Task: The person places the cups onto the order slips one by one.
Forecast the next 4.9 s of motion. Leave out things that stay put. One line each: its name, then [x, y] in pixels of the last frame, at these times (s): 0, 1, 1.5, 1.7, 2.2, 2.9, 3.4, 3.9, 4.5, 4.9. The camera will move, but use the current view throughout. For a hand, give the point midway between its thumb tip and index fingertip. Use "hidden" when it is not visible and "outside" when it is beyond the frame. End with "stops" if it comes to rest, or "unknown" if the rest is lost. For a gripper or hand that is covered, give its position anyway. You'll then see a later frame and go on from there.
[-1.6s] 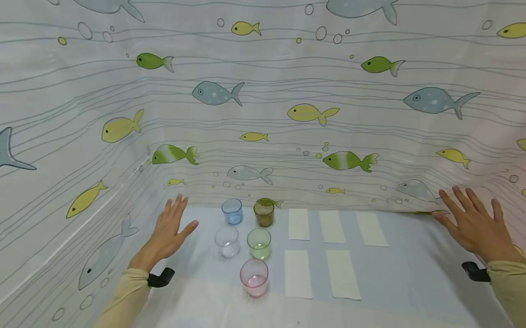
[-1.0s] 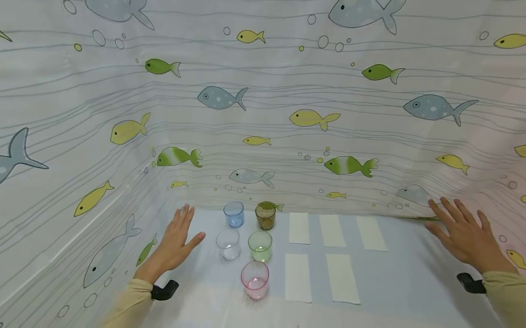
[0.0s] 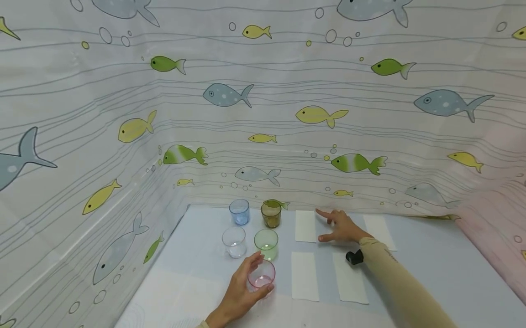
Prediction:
pink glass cup: [262, 276] [261, 275] [261, 274] [260, 273] [260, 242] [279, 200] [293, 194] [301, 203] [305, 211] [306, 215]
left hand: [263, 270] [263, 277] [262, 276] [261, 276] [262, 243] [278, 198] [291, 191] [299, 199] [302, 207] [303, 210]

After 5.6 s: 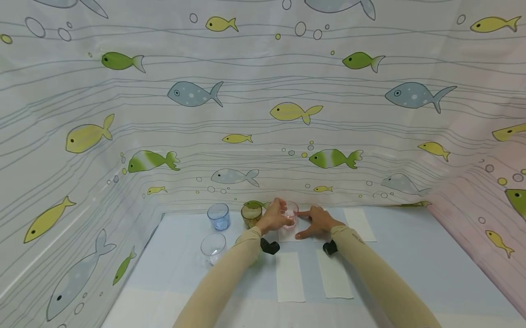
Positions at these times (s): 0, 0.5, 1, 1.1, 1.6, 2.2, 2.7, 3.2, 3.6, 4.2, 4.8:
left hand: [286, 214] [285, 216] [282, 210] [282, 207] [272, 205] [254, 234] [247, 240] [248, 245] [249, 248] stops
right hand: [292, 228] [292, 228] [292, 228] [292, 228] [292, 228] [292, 227] [292, 228] [292, 228] [293, 225] [306, 216] [323, 225]

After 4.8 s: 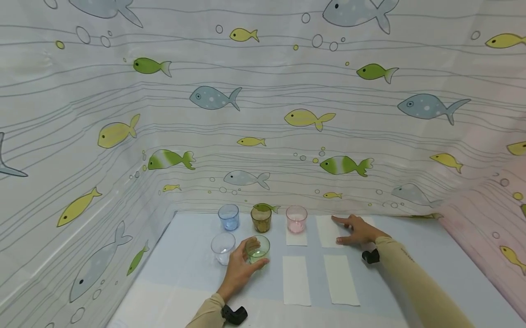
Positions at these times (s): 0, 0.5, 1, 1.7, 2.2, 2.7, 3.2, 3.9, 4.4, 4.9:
light green glass cup: [258, 250] [258, 249] [258, 249] [259, 248] [269, 246] [291, 220] [313, 200] [332, 205] [336, 213] [334, 218]
left hand: [257, 251] [257, 251] [258, 251] [259, 251] [270, 249] [291, 225] [311, 201] [332, 205] [334, 211] [332, 217]

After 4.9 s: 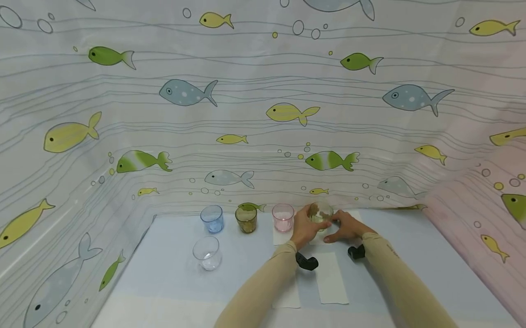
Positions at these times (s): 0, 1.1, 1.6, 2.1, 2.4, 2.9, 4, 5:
left hand: [319, 214] [316, 219] [316, 220] [310, 216] [311, 210] [299, 214] [201, 246] [204, 252]
right hand: [323, 233] [323, 231] [323, 231] [324, 232] [323, 231] [323, 231] [326, 230] [332, 226]

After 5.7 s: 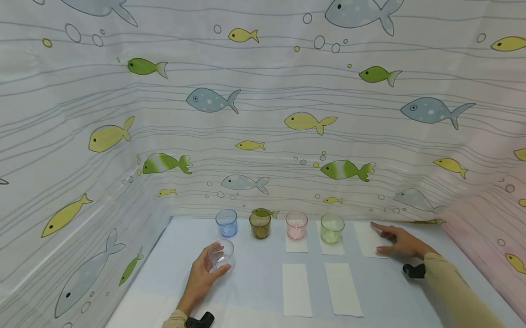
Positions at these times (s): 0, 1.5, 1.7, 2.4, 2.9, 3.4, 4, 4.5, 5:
clear glass cup: [221, 255] [221, 255] [222, 255] [249, 236] [273, 222] [306, 210] [349, 198] [360, 205] [375, 216]
left hand: [219, 256] [219, 256] [220, 256] [249, 237] [273, 222] [304, 211] [346, 199] [358, 205] [374, 216]

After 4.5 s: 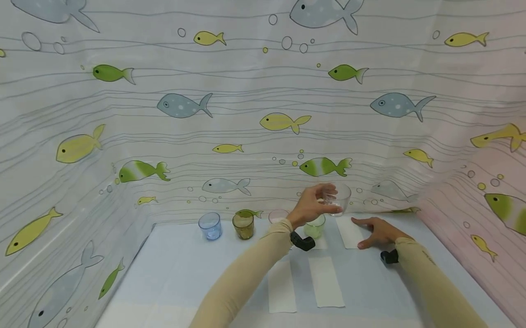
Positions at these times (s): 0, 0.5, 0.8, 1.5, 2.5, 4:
clear glass cup: [338, 200] [353, 208] [355, 213] [354, 222] stops
left hand: [335, 200] [351, 209] [354, 214] [351, 219] [349, 224] [318, 217]

